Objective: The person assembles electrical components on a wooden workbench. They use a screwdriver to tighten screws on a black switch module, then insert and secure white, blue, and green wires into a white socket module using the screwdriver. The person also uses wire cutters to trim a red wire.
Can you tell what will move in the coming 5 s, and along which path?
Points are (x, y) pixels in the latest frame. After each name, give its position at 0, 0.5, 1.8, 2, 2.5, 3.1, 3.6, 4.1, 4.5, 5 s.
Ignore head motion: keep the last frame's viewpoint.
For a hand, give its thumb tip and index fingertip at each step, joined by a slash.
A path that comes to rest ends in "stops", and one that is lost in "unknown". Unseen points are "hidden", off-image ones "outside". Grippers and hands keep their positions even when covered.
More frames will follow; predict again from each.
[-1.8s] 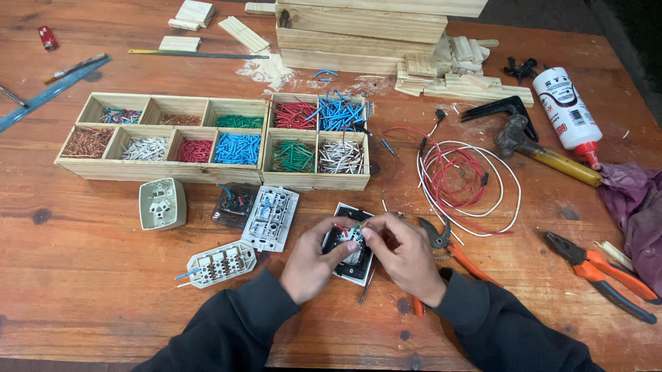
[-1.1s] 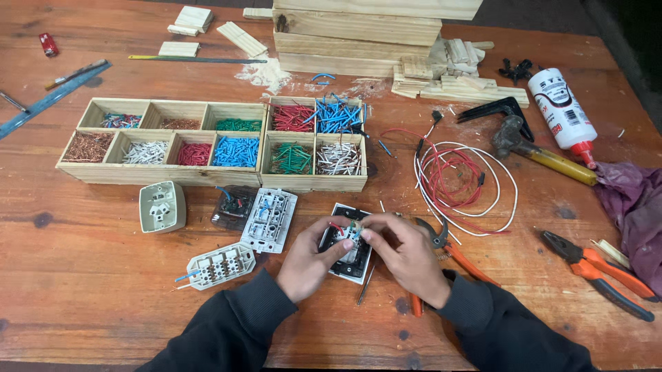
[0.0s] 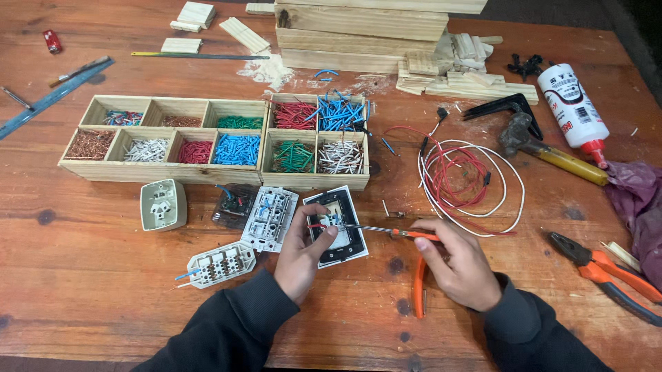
right hand: (420, 241)/(414, 228) (414, 241)/(406, 228) (410, 231)/(408, 237) (412, 236)/(406, 222) (412, 240)/(409, 224) (414, 237)/(412, 226) (408, 233)/(403, 229) (406, 236)/(402, 233) (407, 240)/(409, 222) (409, 246)/(409, 225)

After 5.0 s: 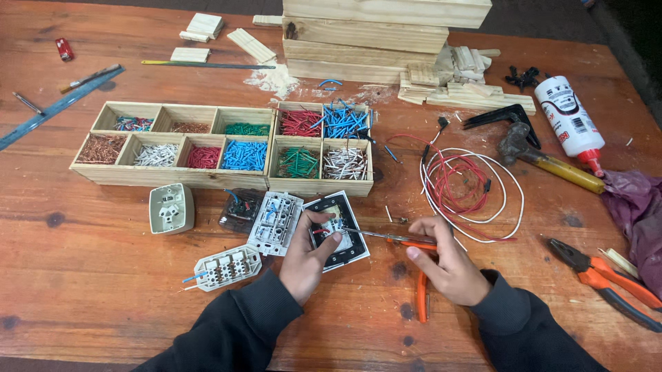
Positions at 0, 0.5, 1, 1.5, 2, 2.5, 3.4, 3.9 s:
right hand: (412, 250)/(413, 230) (408, 255)/(409, 225) (415, 239)/(413, 229) (411, 248)/(413, 226) (408, 241)/(411, 220) (415, 234)/(419, 218) (415, 234)/(415, 224) (412, 241)/(416, 222)

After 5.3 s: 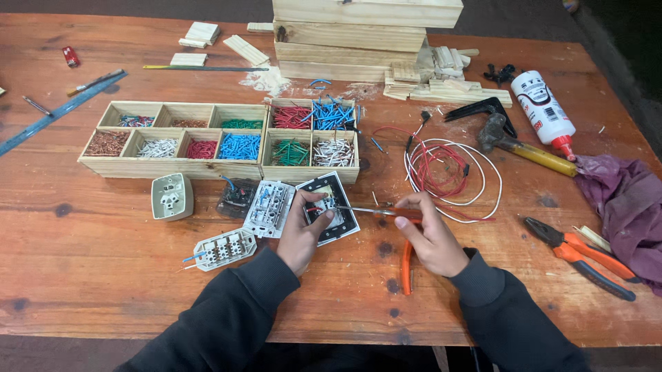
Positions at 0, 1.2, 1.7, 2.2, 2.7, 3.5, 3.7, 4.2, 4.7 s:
black switch module with white faceplate: (328, 208) (327, 207) (331, 210) (332, 211) (335, 214) (332, 215) (335, 217) (349, 224) (348, 221)
orange-handled screwdriver: (382, 211) (381, 215) (383, 217) (384, 218) (389, 219) (399, 240) (383, 245) hidden hidden
left hand: (329, 211)/(320, 200) (329, 211)/(320, 200) (333, 215)/(324, 203) (334, 215)/(325, 204) (336, 218)/(330, 205) (335, 218)/(333, 196) (335, 221)/(338, 193) (346, 226)/(346, 205) (312, 209)/(314, 199)
right hand: (400, 218)/(399, 205) (400, 209)/(395, 219) (399, 209)/(393, 224) (396, 210)/(399, 233) (405, 208)/(400, 225) (405, 241)/(397, 234) (388, 245)/(381, 240) (372, 231)/(363, 194) (365, 244)/(366, 211)

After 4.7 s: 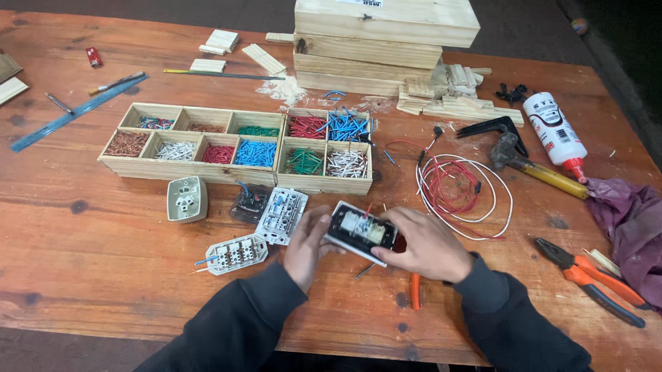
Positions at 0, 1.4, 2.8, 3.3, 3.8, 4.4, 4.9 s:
black switch module with white faceplate: (361, 232) (302, 215) stops
off-white rounded socket box: (186, 199) (192, 204) (367, 272) (360, 268) (359, 255) (363, 248) (362, 248)
left hand: (325, 218)/(327, 209) (208, 233)/(194, 175) (381, 304)/(377, 244) (374, 301)/(361, 241) (367, 283)/(360, 230) (366, 276)/(366, 223) (367, 277)/(364, 223)
right hand: (377, 256)/(379, 223) (234, 246)/(246, 230) (381, 302)/(384, 249) (370, 295)/(370, 244) (369, 283)/(373, 229) (373, 277)/(382, 227) (386, 253)/(383, 223)

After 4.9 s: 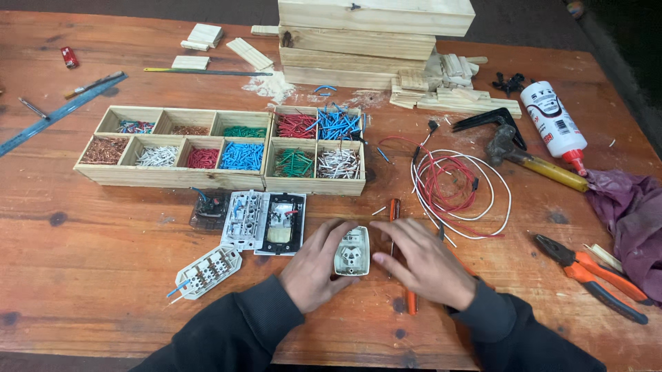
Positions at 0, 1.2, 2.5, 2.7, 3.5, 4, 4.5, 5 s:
left hand: (358, 281)/(353, 225) (363, 277)/(357, 223) (360, 275)/(351, 225) (359, 274)/(352, 225) (353, 254)/(345, 217) (343, 241)/(336, 214) (345, 247)/(342, 223) (341, 246)/(340, 222)
right hand: (375, 258)/(372, 225) (329, 174)/(336, 170) (324, 171)/(331, 162) (322, 168)/(332, 164) (344, 154)/(344, 154) (363, 163)/(365, 159) (337, 164)/(344, 162) (321, 157)/(326, 153)

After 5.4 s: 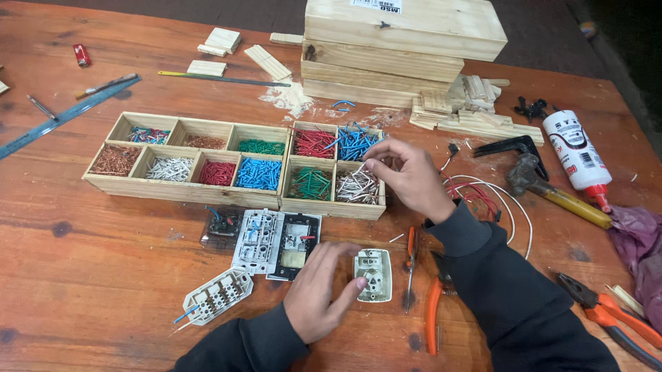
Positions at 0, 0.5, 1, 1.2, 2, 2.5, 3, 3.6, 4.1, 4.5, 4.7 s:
short white wire piece: (361, 169) (363, 173) (359, 183) (362, 243) (379, 280) (379, 279) (377, 281) (375, 287) (375, 281) (372, 276) (377, 278)
left hand: (362, 277)/(359, 251) (362, 277)/(360, 250) (359, 273)/(356, 247) (348, 262)/(337, 222) (371, 283)/(369, 287) (373, 283)/(375, 274) (376, 287)/(373, 288) (373, 288)/(366, 290) (377, 287)/(368, 285) (374, 280)/(375, 281) (367, 273)/(368, 269)
right hand: (366, 163)/(365, 160) (368, 169)/(370, 167) (360, 180)/(360, 178) (373, 236)/(372, 232) (391, 283)/(392, 281) (388, 283)/(387, 275) (385, 280)/(386, 277) (381, 290)/(382, 284) (388, 280)/(384, 265) (384, 291)/(383, 283) (392, 287)/(386, 280)

